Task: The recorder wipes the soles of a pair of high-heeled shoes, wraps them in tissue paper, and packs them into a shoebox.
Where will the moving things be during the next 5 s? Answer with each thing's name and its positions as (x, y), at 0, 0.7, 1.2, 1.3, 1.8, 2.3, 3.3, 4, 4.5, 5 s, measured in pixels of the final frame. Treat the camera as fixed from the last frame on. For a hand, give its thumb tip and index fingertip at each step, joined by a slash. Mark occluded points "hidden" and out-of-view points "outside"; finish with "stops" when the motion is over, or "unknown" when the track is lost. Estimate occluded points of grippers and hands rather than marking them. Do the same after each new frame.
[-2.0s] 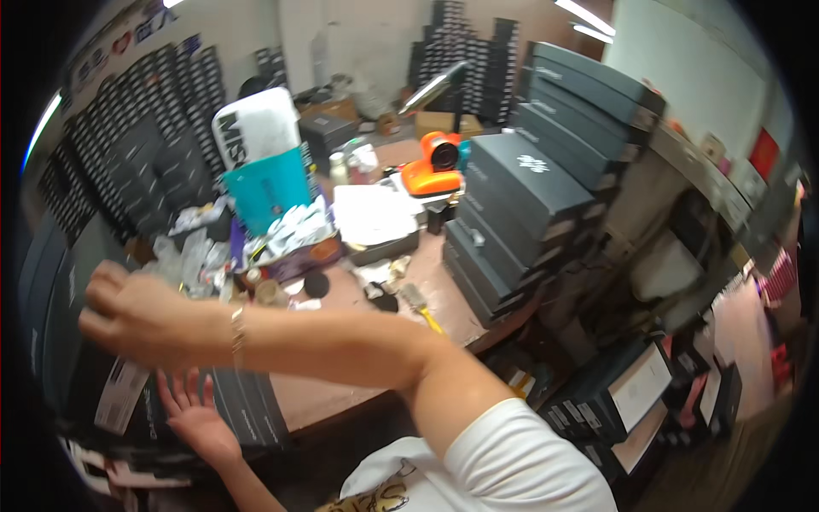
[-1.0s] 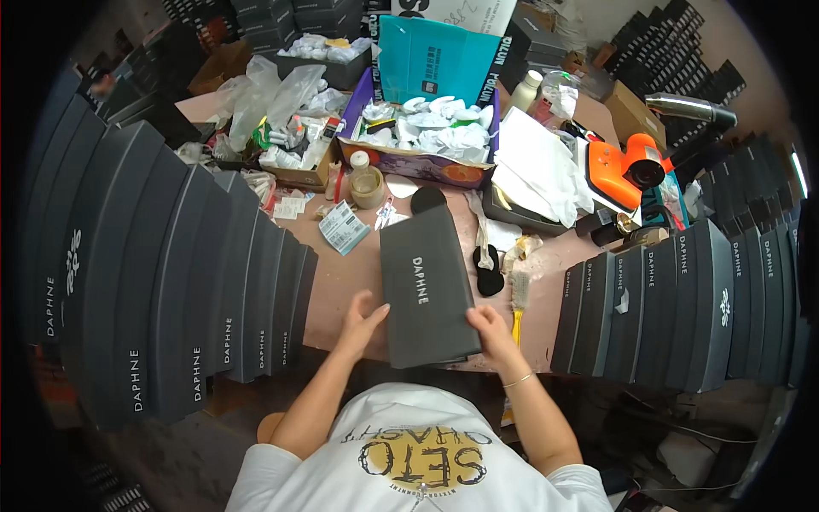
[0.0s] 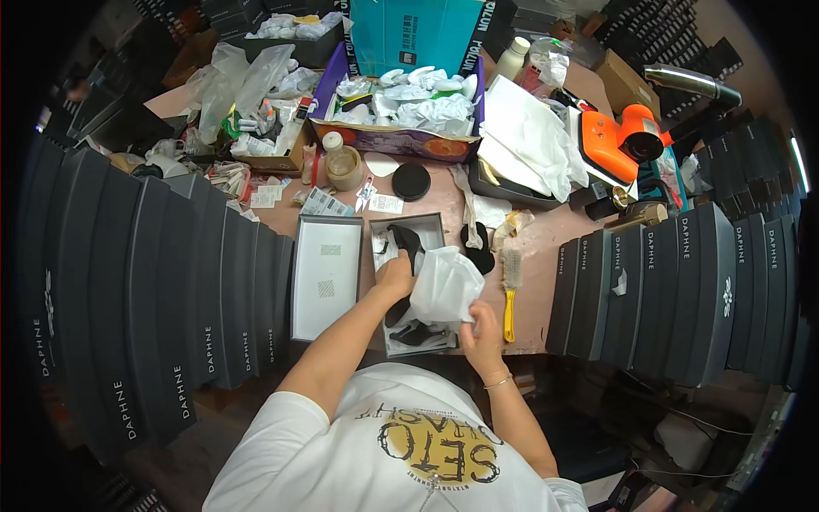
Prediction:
black high-heeled sandal: (403, 266) (335, 262) (383, 283) (388, 285) (390, 288) (391, 301) (400, 334) (407, 316) (359, 317) (366, 325)
white tissue wrapping paper: (445, 287) (401, 262) stops
small beige wiping sponge: (514, 225) (514, 225) (514, 225) (514, 225) (514, 225) (514, 225) (514, 225) (494, 254) (416, 266) (376, 272)
left hand: (418, 276)/(401, 261) (320, 243)/(348, 234) (355, 257)/(379, 256) (359, 260)/(382, 259) (370, 273)/(384, 265) (345, 292)/(353, 298) (409, 359)/(425, 341) (422, 329)/(427, 319) (383, 336)/(389, 318) (390, 350)/(394, 327)
right hand: (466, 322)/(470, 312) (369, 346)/(380, 292) (413, 334)/(395, 316) (416, 336)/(400, 318) (423, 336)/(407, 321) (432, 334)/(415, 322) (485, 249)/(491, 233) (504, 252)/(498, 237) (406, 281)/(411, 273) (370, 273)/(387, 275)

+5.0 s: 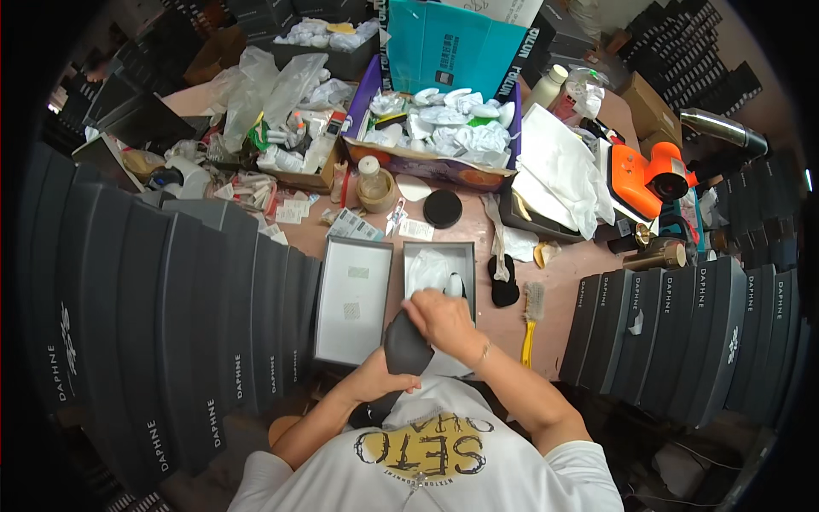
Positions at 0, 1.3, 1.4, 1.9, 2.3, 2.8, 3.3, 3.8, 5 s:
black high-heeled sandal: (399, 358) (354, 268) (351, 270) (349, 287) (345, 281) (369, 314) (412, 335) (402, 344) (328, 301)
white tissue wrapping paper: (433, 279) (433, 279) (433, 279) (433, 279) (433, 279) (433, 279) (433, 279) (433, 279) (436, 357)
small beige wiping sponge: (409, 305) (376, 159) (374, 162) (459, 170) (415, 145) (389, 251) (426, 285) (404, 269) hidden
small clear bottle with white cap: (371, 179) (366, 179) (365, 183) (420, 166) (386, 168) (369, 176) stops
left hand: (420, 380)/(423, 358) (376, 277)/(384, 268) (375, 278)/(383, 268) (357, 271)/(365, 261) (364, 279)/(372, 271) (394, 328)/(396, 291) (432, 357)/(434, 342) (429, 354)/(429, 343) (456, 325)/(441, 316)
right hand: (404, 307)/(420, 308) (375, 182)/(363, 160) (375, 184)/(363, 161) (457, 163)/(465, 150) (403, 161)/(405, 139) (402, 260)/(402, 245) (427, 316)/(429, 306) (404, 300)/(404, 294) (446, 381)/(451, 377)

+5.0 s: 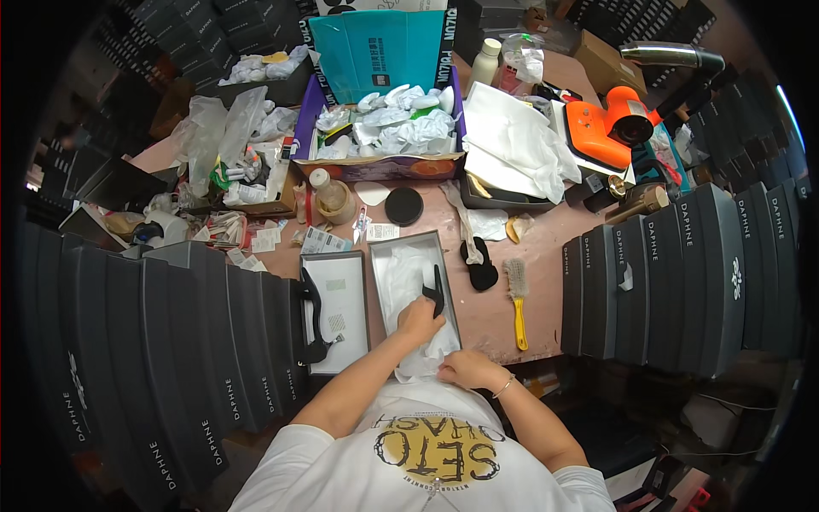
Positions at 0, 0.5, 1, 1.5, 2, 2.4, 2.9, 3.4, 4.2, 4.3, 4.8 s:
black high-heeled sandal: (434, 294) (366, 254) (331, 239) (317, 266) (377, 296) (379, 309) (399, 328) (397, 328) (392, 333) (388, 334) (350, 292)
white tissue wrapping paper: (425, 352) (418, 320) (403, 295) (430, 300) (450, 266) (452, 274) stops
small beige wiping sponge: hidden hidden hidden hidden hidden (423, 326) hidden hidden hidden hidden (416, 282)
left hand: (442, 317)/(427, 311) (379, 270)/(378, 270) (348, 251)/(338, 242) (303, 251)/(323, 246) (372, 292)/(389, 288) (394, 326)/(397, 318) (418, 345)/(415, 345) (416, 341)/(413, 339) (406, 341)/(406, 338) (405, 340)/(406, 338) (366, 291)/(370, 296)
right hand: (442, 374)/(447, 370) (453, 362)/(451, 353) (456, 367)/(462, 362) (436, 336)/(437, 332) (406, 326)/(404, 326) (437, 333)/(434, 319) (400, 307)/(409, 305) (383, 311)/(389, 307) (378, 339)/(384, 334) (371, 333)/(378, 328) (414, 292)/(420, 289)

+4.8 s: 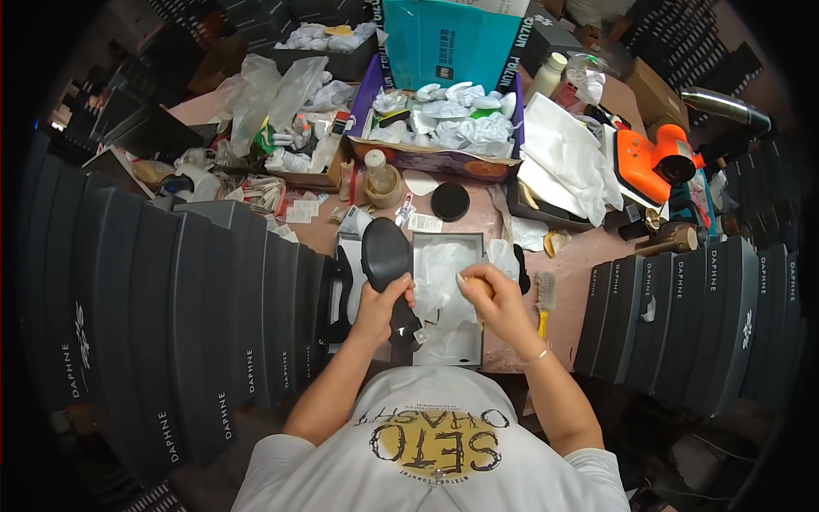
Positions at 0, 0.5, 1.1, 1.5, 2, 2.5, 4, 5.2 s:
black high-heeled sandal: (342, 294) (342, 294) (342, 294) (342, 294) (342, 294) (342, 294) (342, 294) (410, 315)
black high-heeled sandal: (392, 279) (386, 266) (412, 289) (436, 322) (437, 317) (405, 290) (435, 293) hidden
small beige wiping sponge: (462, 280) (454, 327) (457, 292) (440, 301) (420, 312) (473, 295) (482, 250) (414, 295)
left hand: (409, 280)/(411, 286) (406, 272)/(410, 278) (429, 306)/(429, 298) (446, 345)/(445, 334) (448, 337)/(445, 329) (366, 262)/(424, 270) (416, 276)/(447, 283) (384, 297)/(428, 310)
right hand: (459, 290)/(464, 288) (452, 334)/(459, 331) (455, 309)/(462, 302) (466, 300)/(470, 292) (432, 304)/(439, 300) (477, 295)/(479, 297) (492, 258)/(490, 251) (421, 311)/(415, 302)

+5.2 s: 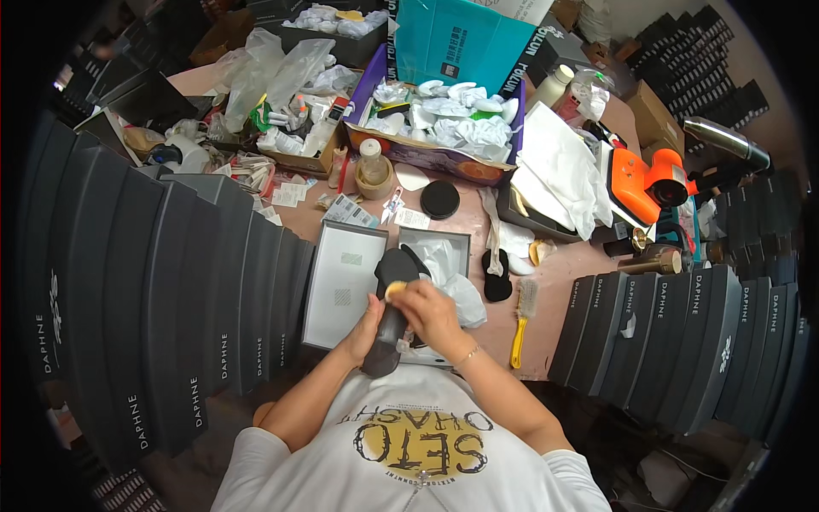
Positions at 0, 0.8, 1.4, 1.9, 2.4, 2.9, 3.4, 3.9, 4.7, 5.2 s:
black high-heeled sandal: (390, 311) (416, 312) (348, 289) (348, 290) (364, 280) (393, 313) (405, 335) (443, 285) (505, 187) (403, 294)
small beige wiping sponge: (395, 291) (425, 291) (566, 283) stops
black oval polishing sponge: (496, 276) (496, 276) (490, 268) (527, 327) (533, 292) (523, 275) (443, 293) (535, 291) (559, 300) (441, 201)
beige cloth strip: (494, 233) (494, 233) (494, 233) (516, 276) (515, 276) (521, 304) (453, 260) (483, 236) (517, 209) (525, 207)
small white folded tissue: (517, 243) (517, 243) (517, 243) (484, 255) (489, 275) stops
left hand: (365, 290)/(408, 306) (415, 344)/(418, 334) (346, 294)/(342, 283) (344, 292)/(351, 290) (357, 280)/(362, 266) (397, 316)/(401, 287) (411, 342)/(418, 307) (436, 287)/(457, 287) (507, 179)/(508, 184) (402, 295)/(406, 284)
right hand: (401, 307)/(396, 298) (445, 307)/(440, 298) (486, 291)/(498, 274) (539, 329)/(535, 296) (536, 296)/(547, 260) (524, 277)/(524, 254) (470, 310)/(457, 291) (561, 273)/(531, 266) (577, 295)/(563, 282) (451, 210)/(442, 195)

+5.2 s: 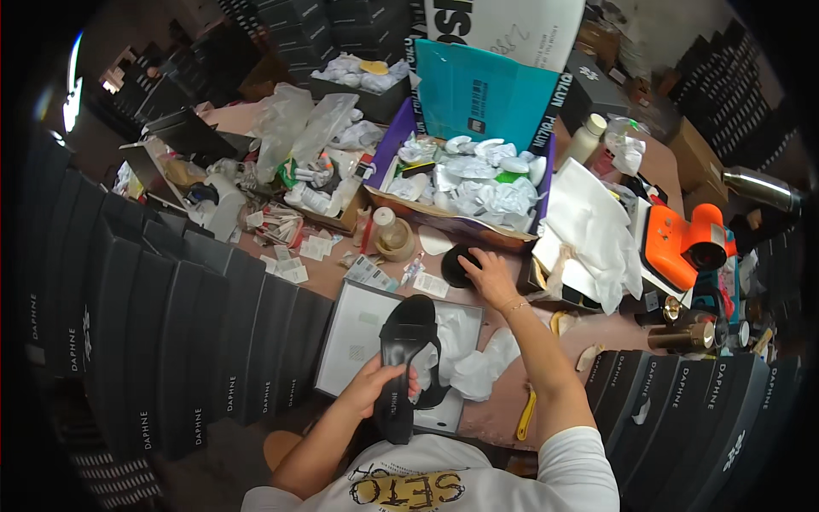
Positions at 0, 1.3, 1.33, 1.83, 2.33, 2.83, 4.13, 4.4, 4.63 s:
black high-heeled sandal: (403, 365) (358, 349) (357, 352) (379, 340) (333, 341) (340, 371) (357, 392) (349, 384) (324, 321)
black oval polishing sponge: (463, 266) (409, 382) (407, 384) (390, 379) (437, 372) (385, 369) (365, 373) (376, 372) (416, 392)
left hand: (402, 366)/(408, 355) (327, 329)/(368, 348) (326, 331)/(368, 349) (371, 365)/(367, 330) (312, 337)/(343, 326) (329, 358)/(373, 349) (334, 334)/(368, 348) (339, 329)/(373, 346) (320, 320)/(353, 334)
right hand: (471, 278)/(463, 262) (417, 391)/(414, 365) (413, 395)/(410, 369) (381, 403)/(370, 385) (432, 386)/(438, 357) (392, 382)/(392, 369) (363, 391)/(356, 376) (374, 402)/(363, 385) (423, 405)/(421, 391)

